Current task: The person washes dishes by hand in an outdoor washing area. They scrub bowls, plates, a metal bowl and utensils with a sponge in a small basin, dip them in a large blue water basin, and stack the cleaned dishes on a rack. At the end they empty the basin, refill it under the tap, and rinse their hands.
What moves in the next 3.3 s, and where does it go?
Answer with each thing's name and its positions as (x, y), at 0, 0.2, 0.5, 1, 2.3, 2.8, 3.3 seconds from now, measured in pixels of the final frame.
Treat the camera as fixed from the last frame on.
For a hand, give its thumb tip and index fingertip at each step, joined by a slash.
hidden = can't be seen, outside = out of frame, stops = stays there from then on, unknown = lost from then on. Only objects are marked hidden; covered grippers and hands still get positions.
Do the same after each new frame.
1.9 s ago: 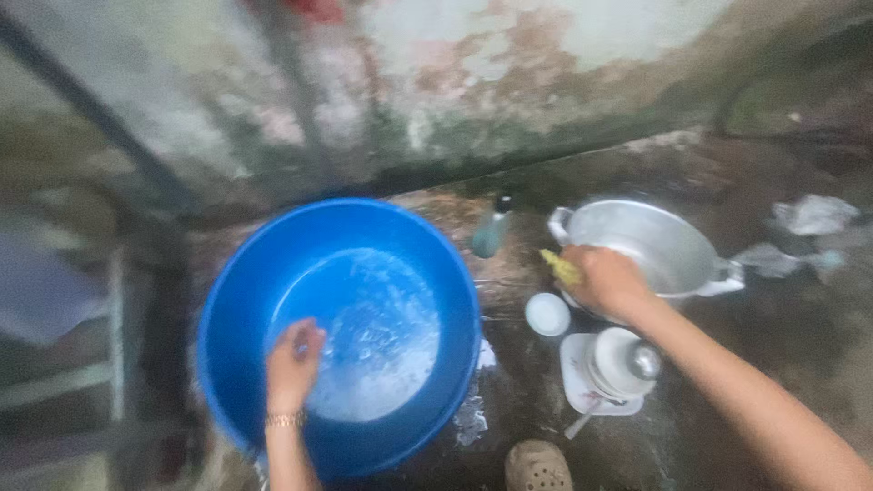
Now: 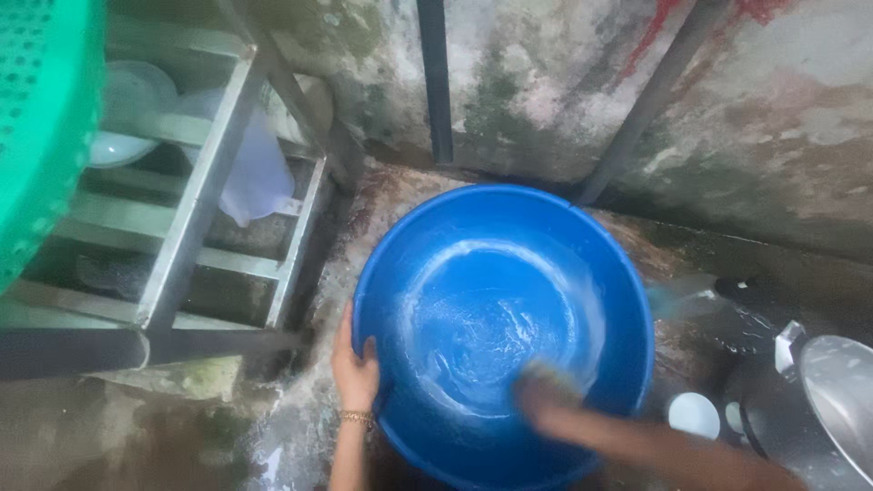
yellow-green sponge: (543, 374) (396, 359) (555, 238) (381, 319) hidden hidden hidden
large blue plastic basin: (502, 337) (502, 337) (501, 334) (513, 331) (500, 316) (474, 313) (472, 327)
right hand: (507, 380)/(517, 381) (392, 384)/(381, 357) (540, 265)/(531, 244) (383, 303)/(379, 300) (524, 438)/(511, 421) (527, 439)/(513, 412) (447, 290)/(439, 294)

